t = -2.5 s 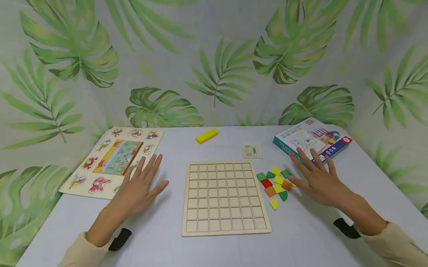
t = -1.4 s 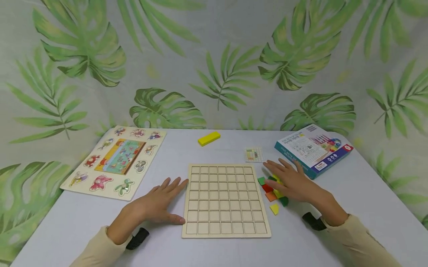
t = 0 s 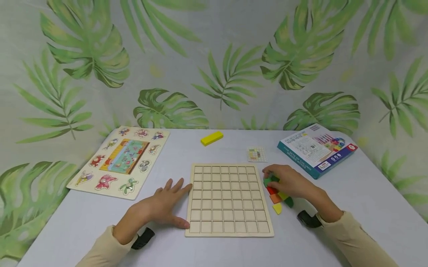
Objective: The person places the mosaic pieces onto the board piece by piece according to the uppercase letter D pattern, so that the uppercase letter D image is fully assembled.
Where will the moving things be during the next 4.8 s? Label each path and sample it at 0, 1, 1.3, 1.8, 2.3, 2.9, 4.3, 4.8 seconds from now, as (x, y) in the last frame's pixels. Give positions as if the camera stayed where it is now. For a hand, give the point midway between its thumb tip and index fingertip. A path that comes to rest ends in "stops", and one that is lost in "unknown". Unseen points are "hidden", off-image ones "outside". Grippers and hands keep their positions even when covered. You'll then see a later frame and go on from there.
green square mosaic tile: (267, 181) (252, 176) (242, 173) (225, 172) (212, 173) (208, 177) stops
right hand: (267, 179) (253, 172) (243, 169) (228, 169) (214, 171) (210, 173) (221, 174) (241, 174)

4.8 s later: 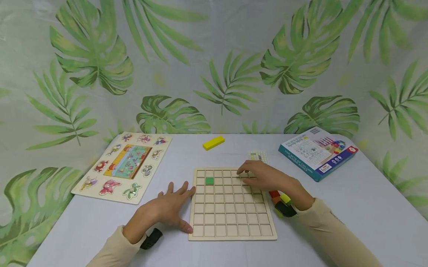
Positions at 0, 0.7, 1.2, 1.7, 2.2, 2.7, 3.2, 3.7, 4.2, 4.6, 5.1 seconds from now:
green square mosaic tile: (292, 181) (292, 181) (292, 181) (292, 181) (292, 182) (292, 182) (292, 182) (287, 177) (255, 173) (234, 174) (222, 177)
right hand: (242, 177) (266, 181) (277, 181) (288, 179) (292, 183) (291, 183) (292, 183) (287, 176) (257, 170) (236, 171) (224, 173)

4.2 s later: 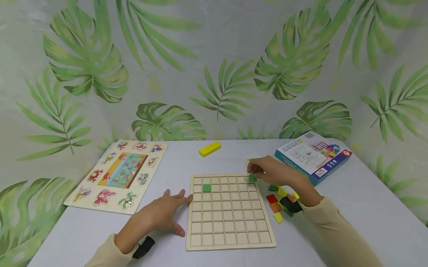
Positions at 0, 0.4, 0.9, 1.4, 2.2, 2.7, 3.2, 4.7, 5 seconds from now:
green square mosaic tile: (252, 178) (231, 179) (219, 182) (216, 185) stops
right hand: (254, 174) (233, 176) (221, 179) (219, 181) (217, 184) (218, 188) (218, 189) (221, 188) (232, 191)

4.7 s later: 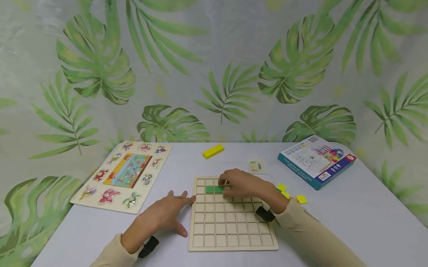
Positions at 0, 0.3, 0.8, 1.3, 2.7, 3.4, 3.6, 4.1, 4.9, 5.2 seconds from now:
yellow square mosaic tile: (285, 195) (285, 195) (285, 195) (285, 195) (285, 195) (285, 195) (285, 195) (285, 196) (281, 191) (269, 189)
right hand: (224, 189) (234, 193) (259, 200) (275, 205) (286, 198) (285, 197) (285, 198) (286, 198) (282, 194) (271, 192)

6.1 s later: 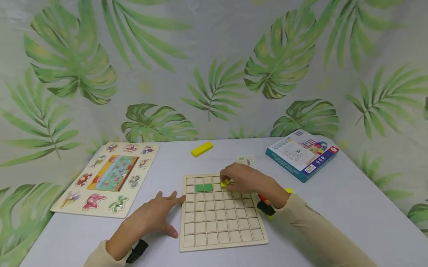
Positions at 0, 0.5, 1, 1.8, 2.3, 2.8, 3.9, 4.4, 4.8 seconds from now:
yellow square mosaic tile: (290, 191) (290, 191) (290, 191) hidden hidden hidden (289, 191) (285, 189) (278, 183)
right hand: (227, 186) (222, 186) (220, 188) (235, 186) (252, 183) (262, 183) (288, 191) (285, 190) (278, 186)

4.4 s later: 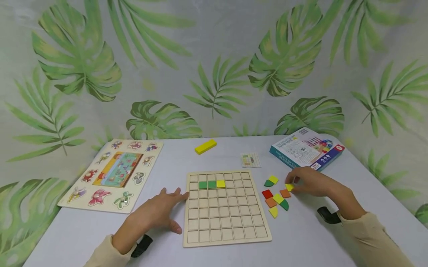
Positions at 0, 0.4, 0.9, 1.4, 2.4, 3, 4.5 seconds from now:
yellow square mosaic tile: (290, 187) (282, 181) (256, 178) (235, 178) (209, 188) (203, 193) (203, 194)
right hand: (289, 189) (282, 184) (258, 180) (236, 180) (210, 190) (206, 194) (217, 190)

